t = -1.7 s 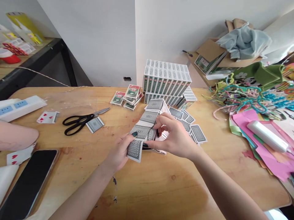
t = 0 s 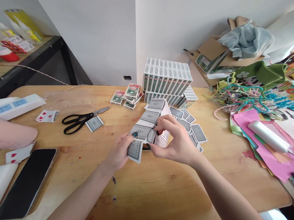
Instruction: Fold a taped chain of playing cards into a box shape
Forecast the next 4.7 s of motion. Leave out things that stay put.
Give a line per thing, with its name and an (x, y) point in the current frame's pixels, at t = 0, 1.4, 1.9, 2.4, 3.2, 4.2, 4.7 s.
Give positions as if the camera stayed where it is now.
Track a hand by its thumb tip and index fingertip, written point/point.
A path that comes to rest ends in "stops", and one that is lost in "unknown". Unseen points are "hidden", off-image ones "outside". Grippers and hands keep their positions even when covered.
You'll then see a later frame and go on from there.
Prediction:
box of taped playing cards: (149, 127) (149, 125) (147, 129) (147, 130) (155, 131) (157, 131) (158, 128)
left hand: (138, 136)/(135, 143) (142, 129)/(145, 125) (135, 139)/(138, 133) (137, 141)/(140, 138) (143, 141)/(142, 133) (139, 133)/(136, 121) (142, 140)/(135, 125)
right hand: (152, 147)/(159, 136) (145, 142)/(146, 137) (159, 134)/(167, 123) (159, 137)/(158, 136) (161, 140)/(158, 130) (159, 139)/(158, 129) (160, 137)/(160, 126)

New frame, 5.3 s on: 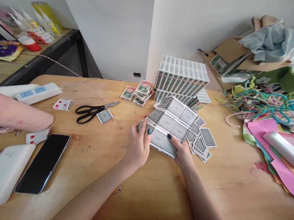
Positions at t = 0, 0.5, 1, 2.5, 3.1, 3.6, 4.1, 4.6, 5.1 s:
box of taped playing cards: (169, 126) (170, 126) (168, 127) (162, 129) (161, 129) (158, 129) (156, 128) stops
left hand: (148, 133)/(146, 118) (151, 134)/(151, 120) (154, 137)/(147, 118) (145, 124)/(153, 130) (145, 125)/(156, 128) (138, 133)/(139, 126) (144, 145)/(142, 138) (147, 146)/(140, 141) (144, 146)/(139, 142)
right hand: (170, 135)/(169, 126) (169, 135)/(167, 127) (168, 136)/(165, 129) (165, 140)/(161, 131) (165, 139)/(160, 131) (167, 133)/(163, 127) (164, 128)/(167, 117) (151, 138)/(149, 128) (151, 138)/(149, 128)

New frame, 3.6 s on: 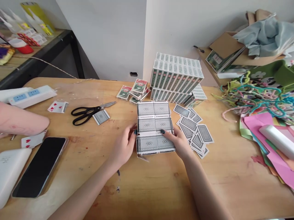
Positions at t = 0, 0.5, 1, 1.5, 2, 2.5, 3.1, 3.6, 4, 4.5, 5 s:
box of taped playing cards: (155, 128) (152, 127) (153, 126) (153, 126) (153, 126) (153, 125) (153, 126) (154, 128) (148, 129) (144, 126) (162, 116)
left hand: (135, 132)/(136, 125) (141, 144)/(139, 138) (144, 145)/(137, 140) (141, 145)/(136, 141) (140, 138)/(139, 139) (140, 138)/(139, 141) (142, 136)/(137, 138) (149, 143)/(145, 137) (148, 136)/(144, 130) (148, 130)/(149, 126) (150, 134)/(142, 115)
right hand: (163, 131)/(160, 125) (161, 126)/(164, 116) (148, 137)/(146, 127) (148, 137)/(146, 127) (148, 136)/(146, 127) (147, 136)/(145, 126) (149, 136)/(146, 127) (164, 124)/(165, 121) (160, 127)/(160, 124) (156, 133)/(149, 130) (159, 135)/(158, 122)

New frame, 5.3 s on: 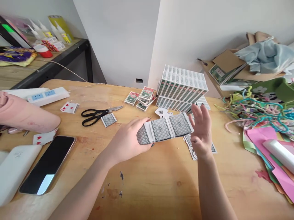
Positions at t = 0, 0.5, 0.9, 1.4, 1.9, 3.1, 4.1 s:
box of taped playing cards: (163, 129) (160, 130) (160, 130) (160, 130) (160, 129) (148, 141) (149, 150)
left hand: (150, 143)/(152, 120) (151, 140)/(148, 121) (154, 141)/(151, 118) (158, 143)/(156, 118) (152, 141)/(155, 128) (148, 121)/(136, 127) (148, 124)/(146, 120)
right hand: (191, 138)/(198, 106) (170, 126)/(168, 121) (171, 124)/(167, 120) (170, 123)/(167, 121) (172, 122)/(168, 120) (149, 152)/(151, 127) (157, 124)/(150, 122)

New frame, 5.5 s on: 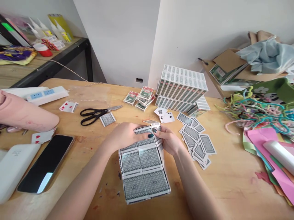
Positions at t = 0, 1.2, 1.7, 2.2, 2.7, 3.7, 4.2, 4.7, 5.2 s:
box of taped playing cards: (144, 164) (146, 169) (149, 168) (148, 125) (148, 122) stops
left hand: (150, 135)/(149, 127) (156, 144)/(149, 131) (160, 150)/(152, 129) (157, 139)/(147, 112) (153, 135)/(142, 119) (151, 127)/(139, 116) (153, 129)/(142, 114) (152, 131)/(145, 113) (151, 133)/(147, 115)
right hand: (153, 132)/(150, 127) (157, 131)/(159, 118) (163, 123)/(162, 131) (167, 115)/(166, 119) (160, 119)/(169, 126) (168, 109)/(173, 120) (165, 111)/(160, 116) (168, 117)/(160, 118) (169, 121)/(165, 123)

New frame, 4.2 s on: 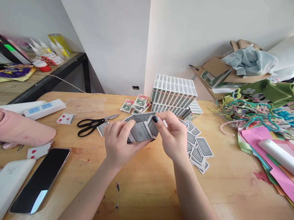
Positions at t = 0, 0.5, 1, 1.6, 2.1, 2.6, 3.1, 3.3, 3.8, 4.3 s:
box of taped playing cards: (140, 128) (142, 129) (142, 129) (143, 131) (141, 131) (140, 131) (140, 133) (141, 133) (140, 133) (143, 137)
left hand: (148, 136)/(137, 123) (148, 138)/(140, 121) (147, 140)/(141, 123) (150, 142)/(145, 126) (147, 143)/(145, 126) (147, 144)/(144, 126) (147, 147)/(146, 130) (147, 148)/(147, 131) (148, 148)/(148, 131) (135, 157)/(140, 159)
right hand: (156, 119)/(153, 123) (160, 124)/(153, 125) (163, 127)/(158, 130) (163, 131)/(160, 135) (155, 134)/(162, 142) (155, 136)/(157, 134) (155, 138)/(157, 137) (155, 139)/(156, 141) (155, 138)/(158, 138) (161, 158)/(159, 164)

